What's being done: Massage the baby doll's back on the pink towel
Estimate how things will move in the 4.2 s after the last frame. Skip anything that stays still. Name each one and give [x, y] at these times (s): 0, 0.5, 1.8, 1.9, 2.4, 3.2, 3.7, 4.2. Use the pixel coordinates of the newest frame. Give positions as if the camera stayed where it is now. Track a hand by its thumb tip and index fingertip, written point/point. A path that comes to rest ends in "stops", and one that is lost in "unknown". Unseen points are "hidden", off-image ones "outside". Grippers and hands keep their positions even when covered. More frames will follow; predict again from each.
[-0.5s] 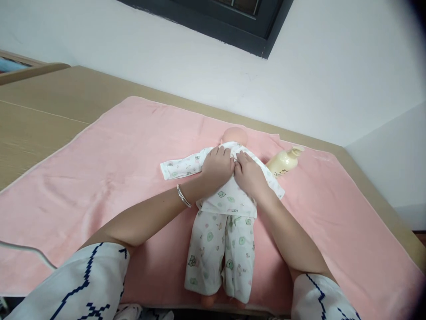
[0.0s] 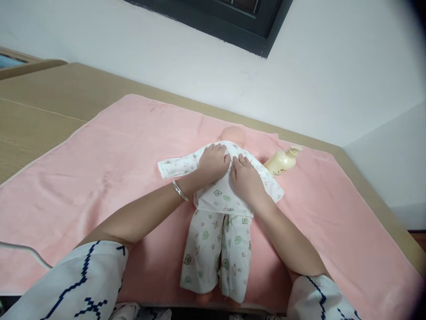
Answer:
left hand: [226, 155]/[227, 153] [227, 157]/[227, 151] [227, 154]/[229, 146] [226, 153]/[229, 145] [227, 152]/[229, 147] [225, 154]/[229, 148] [271, 148]/[274, 143] [279, 125]/[282, 132]
right hand: [234, 166]/[231, 157] [233, 164]/[233, 154] [244, 156]/[243, 142] [239, 158]/[238, 144] [232, 162]/[229, 149] [229, 169]/[228, 154] [281, 162]/[281, 144] [290, 151]/[282, 145]

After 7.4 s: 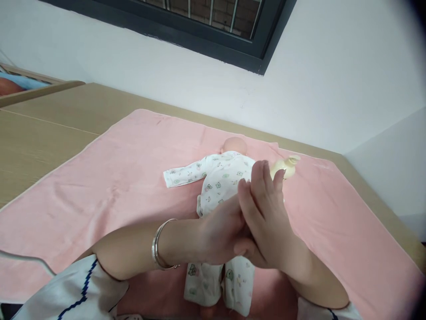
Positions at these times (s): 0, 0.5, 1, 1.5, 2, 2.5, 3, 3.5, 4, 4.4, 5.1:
baby doll in white patterned pajamas: [223, 197] [223, 197] [228, 211] stops
left hand: [261, 183]/[296, 192] [221, 136]/[233, 136] [226, 161]/[232, 157] [225, 161]/[230, 157] [225, 162]/[230, 156] [225, 162]/[230, 156] [226, 163]/[230, 156] [228, 163]/[229, 158] [229, 166]/[230, 161] [233, 173]/[231, 168] [232, 169]/[230, 163]
right hand: [221, 251]/[242, 184] [217, 226]/[209, 189] [231, 169]/[237, 157] [232, 168]/[234, 157] [229, 172]/[227, 161] [236, 167]/[239, 157] [231, 172]/[226, 161] [235, 175]/[237, 164] [237, 173]/[238, 162] [239, 168]/[241, 159] [238, 172]/[239, 164]

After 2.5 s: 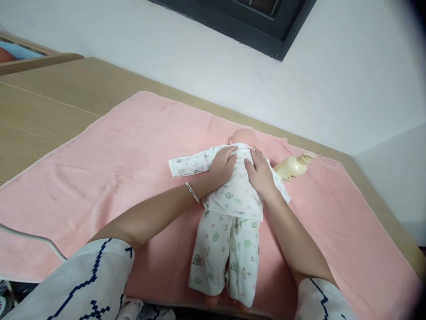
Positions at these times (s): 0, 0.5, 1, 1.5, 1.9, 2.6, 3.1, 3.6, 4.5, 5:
left hand: [234, 154]/[239, 149] [235, 155]/[239, 149] [237, 156]/[238, 151] [238, 159]/[238, 154] [241, 167]/[239, 161] [240, 163]/[239, 156] [241, 161]/[234, 153] stops
right hand: [245, 161]/[248, 151] [239, 165]/[235, 154] [244, 169]/[246, 158] [245, 167]/[247, 155] [248, 162]/[249, 152] [247, 166]/[248, 158] [249, 162]/[249, 153] stops

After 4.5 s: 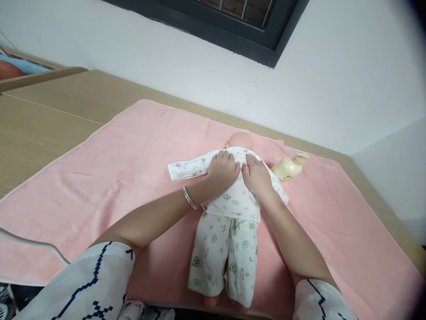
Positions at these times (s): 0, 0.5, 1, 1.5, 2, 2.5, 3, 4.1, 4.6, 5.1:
left hand: [237, 163]/[232, 157] [237, 163]/[232, 156] [237, 163]/[232, 157] [238, 166]/[233, 161] [237, 161]/[233, 164] [235, 161]/[232, 156] [234, 160]/[235, 153] [235, 161]/[235, 155] [235, 163]/[235, 153] [241, 171]/[239, 157]
right hand: [245, 164]/[245, 155] [245, 164]/[245, 155] [245, 164]/[245, 155] [245, 163]/[244, 156] [243, 168]/[239, 168] [239, 170]/[240, 162] [236, 168]/[240, 158] [238, 165]/[241, 154] [240, 164]/[240, 154] [239, 164]/[237, 160]

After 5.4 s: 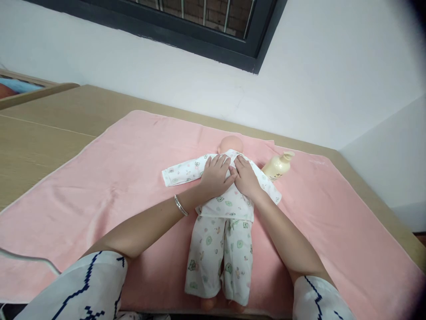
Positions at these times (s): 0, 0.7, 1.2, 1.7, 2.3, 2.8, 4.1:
left hand: [232, 173]/[231, 160] [229, 169]/[231, 159] [228, 167]/[231, 159] [228, 168]/[229, 158] [237, 178]/[231, 160] [227, 167]/[226, 157] [225, 166]/[227, 156]
right hand: [230, 166]/[228, 163] [232, 167]/[228, 162] [232, 167]/[229, 162] [232, 168]/[229, 158] [233, 164]/[231, 158] [233, 168]/[231, 162] [234, 165]/[235, 156]

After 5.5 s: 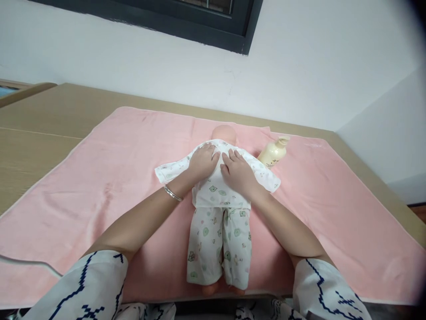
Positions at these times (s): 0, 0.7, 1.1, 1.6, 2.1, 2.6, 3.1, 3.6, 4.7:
left hand: [218, 152]/[216, 147] [218, 157]/[216, 147] [218, 156]/[217, 147] [222, 160]/[220, 148] [221, 159]/[218, 148] [218, 156]/[219, 148] [219, 157]/[217, 148] [220, 157]/[218, 148] [222, 157]/[220, 148]
right hand: [223, 164]/[222, 153] [225, 161]/[224, 151] [225, 159]/[225, 149] [226, 156]/[224, 147] [228, 156]/[225, 147] [225, 163]/[224, 152] [224, 164]/[223, 154] [225, 164]/[224, 153] [227, 161]/[224, 162]

